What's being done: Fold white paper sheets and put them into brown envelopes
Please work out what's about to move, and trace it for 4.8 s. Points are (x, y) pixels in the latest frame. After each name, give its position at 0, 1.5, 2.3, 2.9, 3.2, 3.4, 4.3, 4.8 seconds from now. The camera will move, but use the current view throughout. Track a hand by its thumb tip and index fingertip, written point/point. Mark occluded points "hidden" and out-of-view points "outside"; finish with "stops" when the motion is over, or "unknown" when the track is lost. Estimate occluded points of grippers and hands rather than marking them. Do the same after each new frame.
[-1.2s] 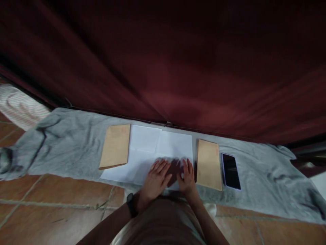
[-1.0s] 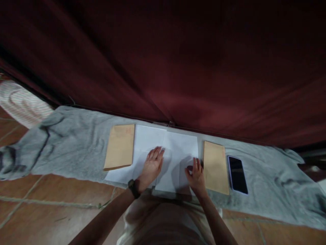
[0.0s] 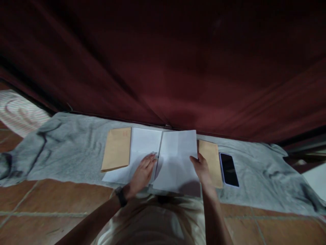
white paper sheet: (178, 161) (171, 161) (169, 160) stops
stack of white paper: (139, 155) (131, 161) (129, 157) stops
left hand: (153, 167)/(159, 159) (146, 163)/(144, 163) (158, 169)/(163, 162) (170, 160)/(172, 149) (168, 155)/(167, 145) (169, 148)/(170, 140) (171, 179)/(175, 168) (167, 187)/(171, 176)
right hand: (190, 157)/(191, 158) (184, 158)/(184, 158) (186, 159)/(187, 153) (171, 156)/(171, 149) (174, 150)/(175, 143) (171, 145)/(171, 139) (175, 145)/(178, 138) (169, 166)/(171, 155)

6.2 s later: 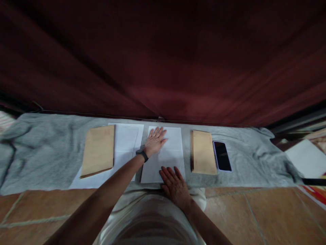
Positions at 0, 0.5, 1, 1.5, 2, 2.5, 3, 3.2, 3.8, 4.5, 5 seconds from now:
white paper sheet: (164, 153) (164, 153) (164, 153) (164, 153) (163, 158) (163, 155) (165, 152) (165, 151) (166, 147) stops
left hand: (166, 140)/(165, 131) (166, 160)/(169, 149) (154, 184)/(160, 170) (150, 181)/(158, 169) (142, 185)/(153, 179) (145, 173)/(148, 171) (147, 161)/(148, 161) (148, 154)/(145, 160) (150, 144)/(148, 146) (152, 142)/(149, 143) (152, 141)/(148, 141)
right hand: (163, 185)/(160, 172) (163, 186)/(160, 174) (173, 186)/(167, 175) (175, 184)/(169, 174) (179, 187)/(172, 180) (179, 178)/(177, 176) (181, 161)/(178, 163) (180, 156)/(179, 161) (181, 148)/(183, 151) (179, 146)/(183, 141) (166, 148)/(171, 140)

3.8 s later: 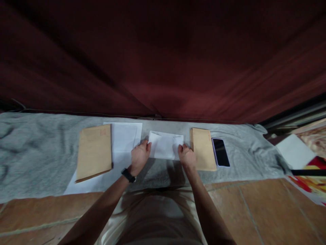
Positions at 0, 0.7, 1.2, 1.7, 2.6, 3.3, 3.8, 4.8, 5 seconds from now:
left hand: (150, 144)/(147, 145) (151, 141)/(148, 142) (151, 140)/(147, 140) (166, 145)/(167, 137) (158, 141)/(154, 132) (158, 141)/(155, 132) (171, 146)/(170, 137) (157, 143)/(154, 133) (157, 143)/(154, 133)
right hand: (181, 147)/(183, 149) (180, 144)/(183, 139) (166, 147)/(171, 138) (168, 146)/(171, 138) (173, 145)/(181, 138) (168, 143)/(172, 136) (173, 146)/(177, 137) (162, 147)/(164, 138) (160, 147)/(161, 139)

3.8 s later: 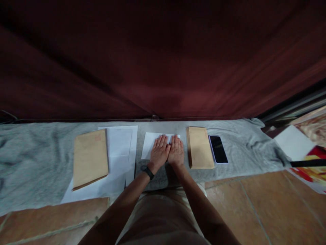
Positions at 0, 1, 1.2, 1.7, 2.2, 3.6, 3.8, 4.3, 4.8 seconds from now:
white paper sheet: (162, 146) (162, 147) (162, 146) (162, 147) (162, 146) (170, 135) (164, 145) (161, 147) (160, 147)
left hand: (167, 147)/(166, 137) (153, 144)/(149, 135) (153, 144)/(150, 135) (153, 145)/(149, 135) (150, 152)/(148, 142) (148, 147)/(144, 142) (151, 153)/(145, 144) (147, 155)/(143, 142) (165, 158)/(167, 150)
right hand: (170, 146)/(173, 137) (159, 148)/(160, 139) (157, 148)/(158, 140) (167, 150)/(172, 140) (171, 154)/(177, 144) (177, 145)/(167, 139) (173, 149)/(162, 146) (164, 158)/(160, 153) (165, 166)/(159, 158)

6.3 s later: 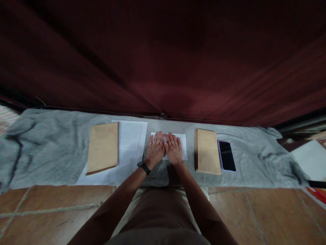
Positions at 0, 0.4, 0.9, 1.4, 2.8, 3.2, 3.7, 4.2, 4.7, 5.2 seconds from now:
left hand: (163, 145)/(165, 135) (161, 144)/(159, 133) (167, 148)/(166, 137) (165, 148)/(163, 137) (167, 154)/(164, 143) (164, 153)/(161, 141) (170, 158)/(170, 146) (168, 157)/(170, 147) (169, 158)/(170, 146) (165, 154)/(166, 142)
right hand: (166, 144)/(166, 136) (172, 144)/(176, 135) (174, 146)/(180, 137) (171, 144)/(174, 135) (174, 148)/(181, 139) (174, 149)/(180, 139) (174, 147)/(177, 138) (165, 145)/(167, 136) (169, 145)/(171, 136) (172, 147)/(177, 137)

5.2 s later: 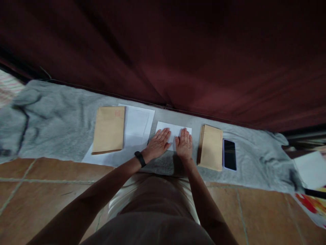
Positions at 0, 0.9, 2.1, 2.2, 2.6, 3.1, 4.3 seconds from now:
white paper sheet: (173, 137) (173, 137) (173, 137) (173, 137) (173, 137) (174, 138) (181, 140)
left hand: (170, 144)/(171, 133) (177, 139)/(177, 129) (168, 133)/(165, 123) (167, 134)/(163, 124) (164, 141)/(162, 130) (159, 142)/(155, 134) (167, 151)/(172, 151)
right hand: (177, 139)/(183, 130) (179, 143)/(186, 134) (179, 140)/(186, 132) (179, 141)/(187, 133) (180, 148)/(190, 141) (179, 155)/(186, 146) (185, 152)/(187, 142)

